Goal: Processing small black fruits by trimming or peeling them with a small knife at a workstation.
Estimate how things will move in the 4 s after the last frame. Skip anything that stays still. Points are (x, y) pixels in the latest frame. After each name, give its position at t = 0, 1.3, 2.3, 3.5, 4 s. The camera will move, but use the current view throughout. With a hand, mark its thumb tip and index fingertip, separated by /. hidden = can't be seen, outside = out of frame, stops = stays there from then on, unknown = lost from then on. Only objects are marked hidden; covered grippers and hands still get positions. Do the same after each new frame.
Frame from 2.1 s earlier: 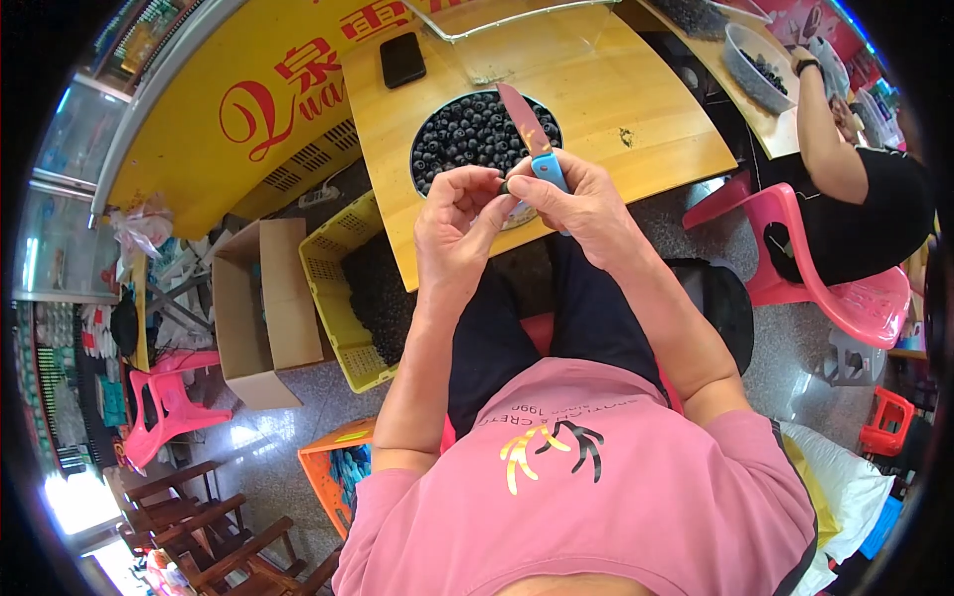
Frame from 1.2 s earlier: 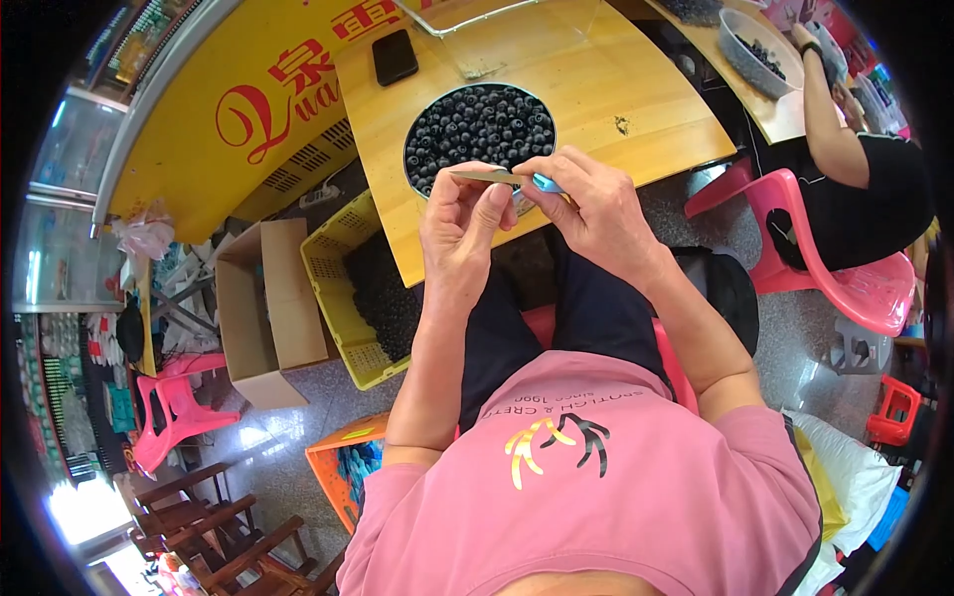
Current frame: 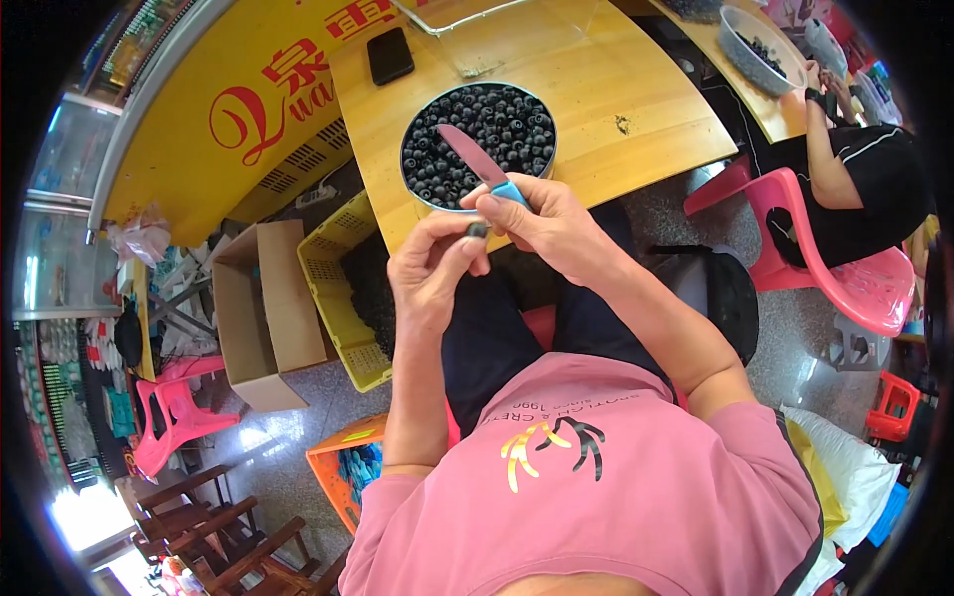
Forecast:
small knife with blue handle: (495, 179) (578, 145) (548, 130) (546, 132) (536, 135)
left hand: (472, 242)/(470, 221) (492, 151)/(495, 140) (511, 176)/(500, 156) (510, 177)/(505, 158) (503, 185)/(496, 171)
right hand: (489, 198)/(470, 204) (564, 158)/(549, 158) (524, 149)/(514, 148) (523, 153)/(519, 158) (515, 155)/(513, 166)

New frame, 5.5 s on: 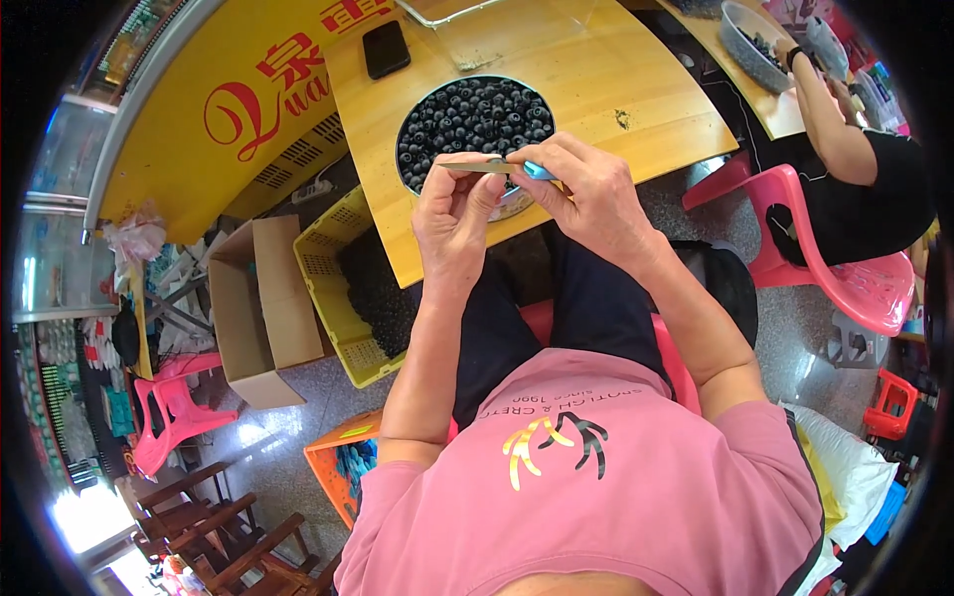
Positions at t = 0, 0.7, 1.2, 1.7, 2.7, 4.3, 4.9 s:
small knife with blue handle: (517, 168) (551, 130) (513, 154) (613, 138) (538, 135) (531, 177) (551, 142)
small black fruit: (495, 161) (496, 173) (408, 232) hidden hidden hidden hidden
small black fruit: hidden hidden hidden hidden (502, 161) (506, 167) (505, 197)
left hand: (500, 180)/(492, 164) (500, 189)/(492, 174) (410, 244)/(400, 231) (446, 181)/(444, 172) (507, 170)/(499, 146) (505, 180)/(502, 166) (501, 201)/(500, 186)
right hand: (525, 175)/(524, 158) (534, 151)/(530, 148) (502, 175)/(490, 178) (599, 148)/(587, 151) (516, 155)/(511, 159) (541, 182)/(535, 158) (553, 158)/(548, 133)

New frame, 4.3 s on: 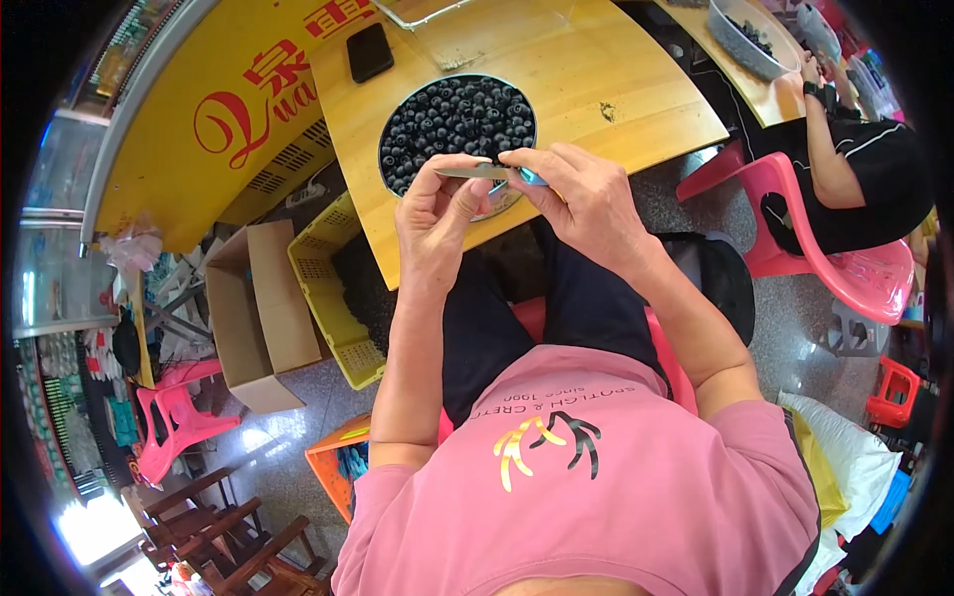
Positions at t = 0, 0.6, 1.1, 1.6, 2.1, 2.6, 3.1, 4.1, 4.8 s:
small knife with blue handle: (511, 174) (531, 138) (470, 176) (601, 118) (611, 143) (518, 138) (522, 137) (511, 178) (515, 161)
small black fruit: (486, 165) (484, 196) (454, 220) hidden hidden hidden hidden hidden hidden
left hand: (485, 180)/(482, 165) (480, 200)/(479, 186) (454, 229)/(452, 212) (384, 229)/(373, 215) (501, 151)/(497, 136) (489, 183)/(481, 168) (503, 187)/(493, 172) (481, 189)/(477, 172) (483, 194)/(480, 178)
right hand: (522, 179)/(515, 155) (534, 154)/(528, 130) (461, 196)/(442, 203) (582, 129)/(569, 128) (596, 155)/(582, 151) (498, 160)/(492, 153) (504, 160)/(489, 158) (520, 179)/(505, 161) (523, 169)/(511, 149)

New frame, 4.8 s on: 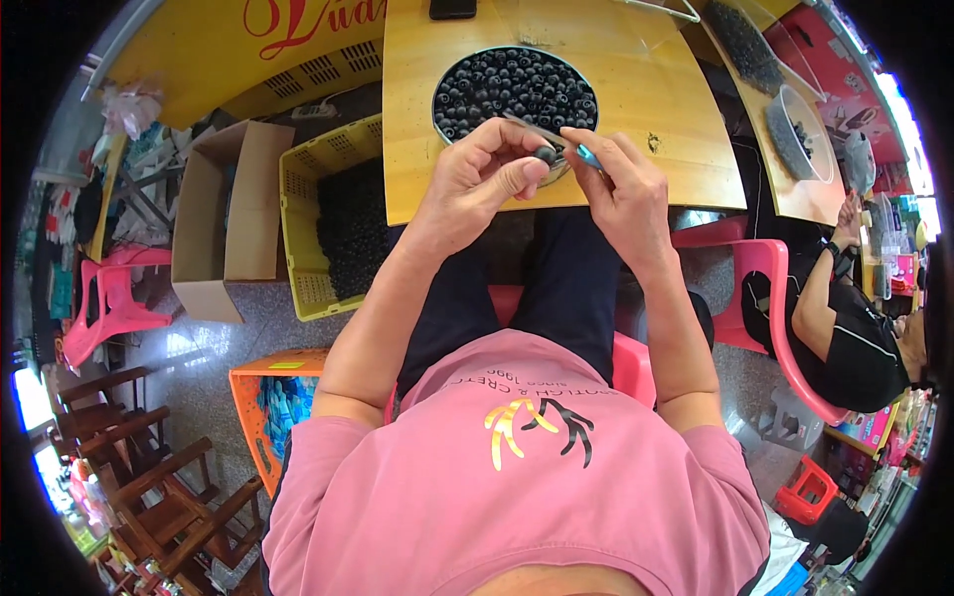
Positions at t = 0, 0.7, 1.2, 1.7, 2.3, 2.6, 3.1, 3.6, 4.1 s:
small knife with blue handle: (574, 148) (581, 131) (584, 137) (560, 170) (557, 187) (562, 177) (571, 146) (573, 139) (649, 144)
small black fruit: (544, 155) (541, 150) (537, 158) (524, 161) (537, 176) (544, 162) (547, 173) (533, 163) hidden
left hand: (541, 163)/(541, 148) (536, 166)/(540, 145) (536, 174)/(538, 153) (523, 174)/(520, 158) (537, 191)/(537, 171) (541, 179)/(543, 160) (544, 180)/(548, 161) (528, 178)/(531, 155) (360, 174)/(352, 162)
right hand: (578, 158)/(575, 135) (563, 140)/(547, 158) (562, 152)/(548, 159) (553, 179)/(557, 162) (563, 196)/(567, 174) (569, 186)/(570, 164) (580, 153)/(581, 137) (552, 149)/(540, 164) (630, 147)/(614, 153)

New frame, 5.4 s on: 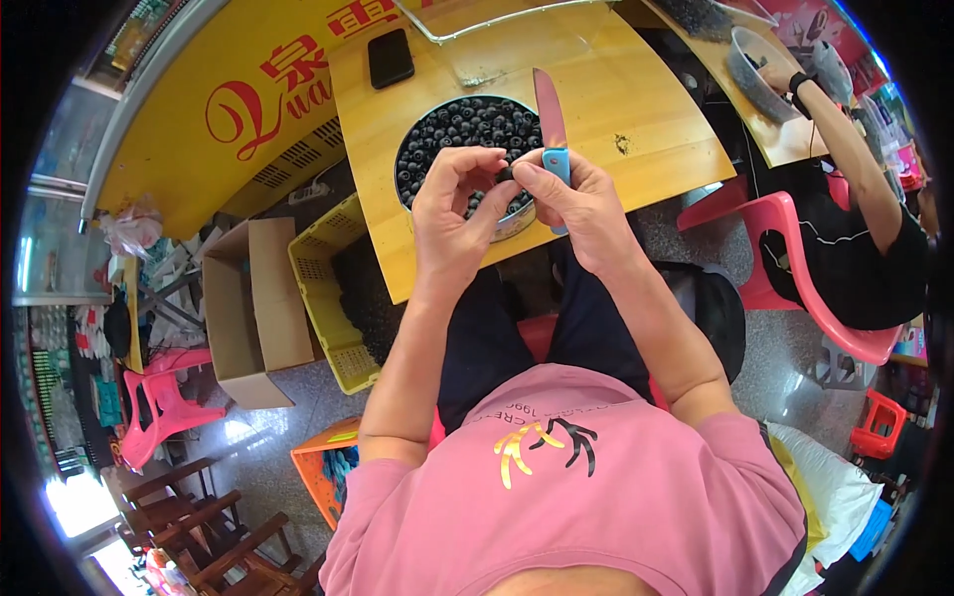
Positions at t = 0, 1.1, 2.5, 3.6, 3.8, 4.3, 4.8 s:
small knife with blue handle: (555, 148) (549, 149) (508, 171) (601, 161) (613, 161) (561, 141) (557, 148)
small black fruit: (505, 174) (498, 176) (478, 205) hidden hidden hidden hidden
left hand: (517, 190)/(502, 160) (498, 188)/(494, 172) (486, 217)/(475, 199) (520, 164)/(529, 155) (500, 157)/(509, 143) (512, 174)/(501, 142) (515, 192)/(504, 167)
right hand: (527, 168)/(520, 171) (533, 167)/(530, 155) (490, 192)/(472, 194) unknown

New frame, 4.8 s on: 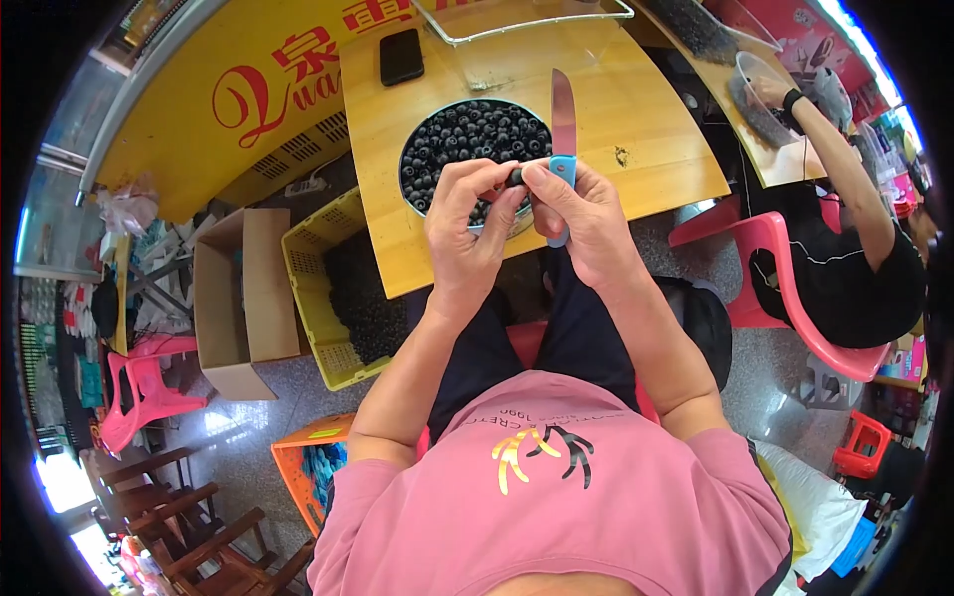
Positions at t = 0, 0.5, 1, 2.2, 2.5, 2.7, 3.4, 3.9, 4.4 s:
small knife with blue handle: (563, 153) (570, 155) (538, 187) (498, 190) (526, 180) (600, 163) (580, 172) (536, 154) (538, 152)
small black fruit: (514, 177) (520, 179) (498, 173) (475, 212) (379, 232) hidden hidden hidden hidden
left hand: (519, 194)/(511, 168) (521, 195)/(520, 172) (503, 185)/(501, 171) (478, 219)/(477, 201) (384, 245)/(377, 230) (362, 247)/(353, 236) (498, 170)/(491, 153) (508, 193)/(505, 171) (511, 196)/(503, 176)
right hand: (539, 171)/(525, 174) (538, 172)/(531, 177) (542, 195)/(537, 171) (490, 200)/(458, 190) (516, 195)/(496, 187) (584, 172)/(566, 166) (566, 180)/(548, 174) (514, 172)/(503, 164) (519, 173)/(502, 162)

